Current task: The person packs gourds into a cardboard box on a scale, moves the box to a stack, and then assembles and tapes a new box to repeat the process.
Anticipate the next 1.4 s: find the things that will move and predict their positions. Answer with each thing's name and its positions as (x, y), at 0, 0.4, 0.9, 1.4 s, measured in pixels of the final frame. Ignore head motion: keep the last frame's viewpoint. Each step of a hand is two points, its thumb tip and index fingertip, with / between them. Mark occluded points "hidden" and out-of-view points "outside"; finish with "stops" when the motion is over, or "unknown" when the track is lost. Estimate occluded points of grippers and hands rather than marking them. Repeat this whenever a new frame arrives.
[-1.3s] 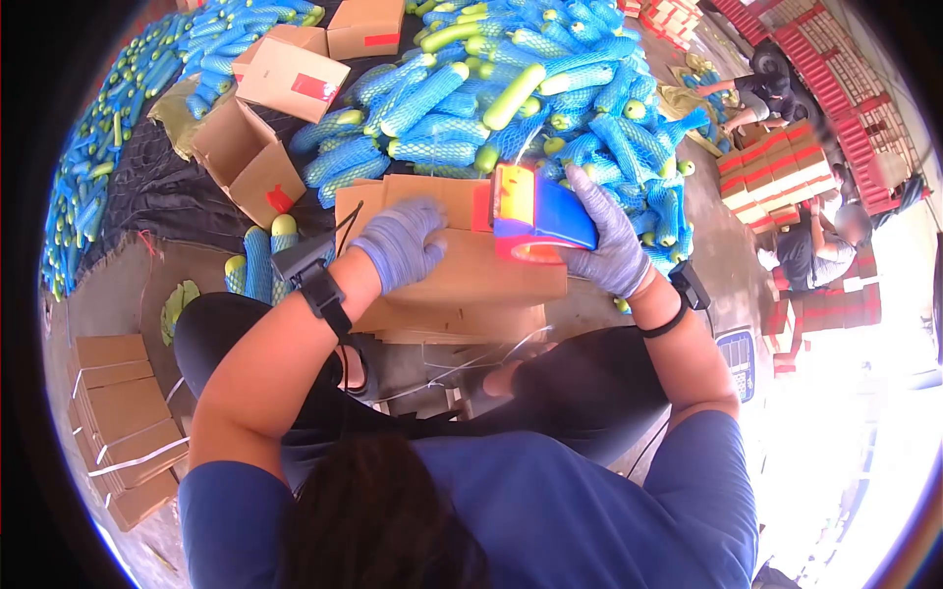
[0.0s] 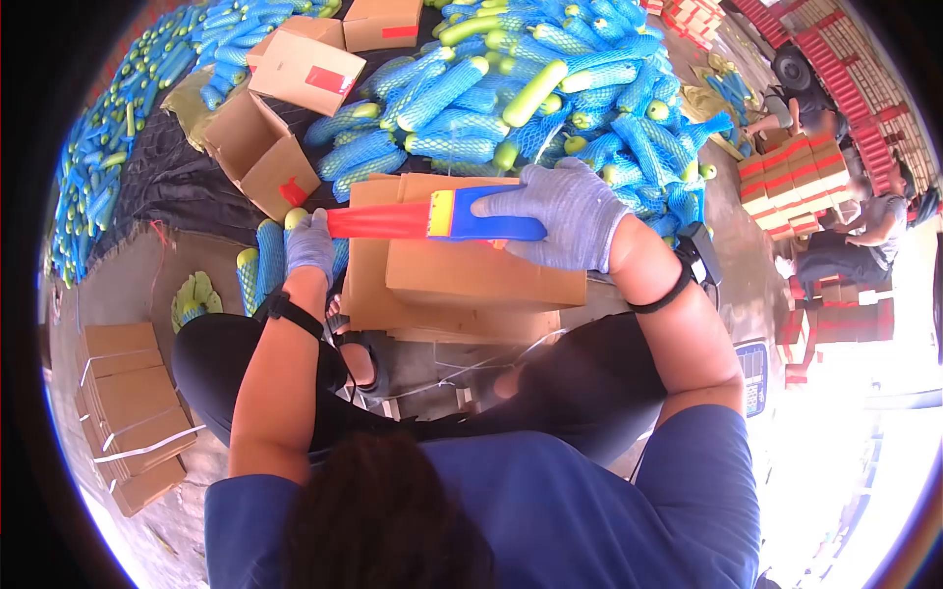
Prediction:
blue tape dispenser with red tape: (483, 215) (474, 214) (486, 221) (667, 274)
brown cardboard box: (480, 250) (487, 244) (508, 274) (529, 256)
left hand: (320, 208)/(325, 217) (391, 232)/(382, 237) (430, 208)/(406, 157) (483, 265)/(478, 203)
right hand: (518, 247)/(489, 211) (499, 238)/(478, 210) (514, 251)/(482, 213) (684, 294)/(663, 270)

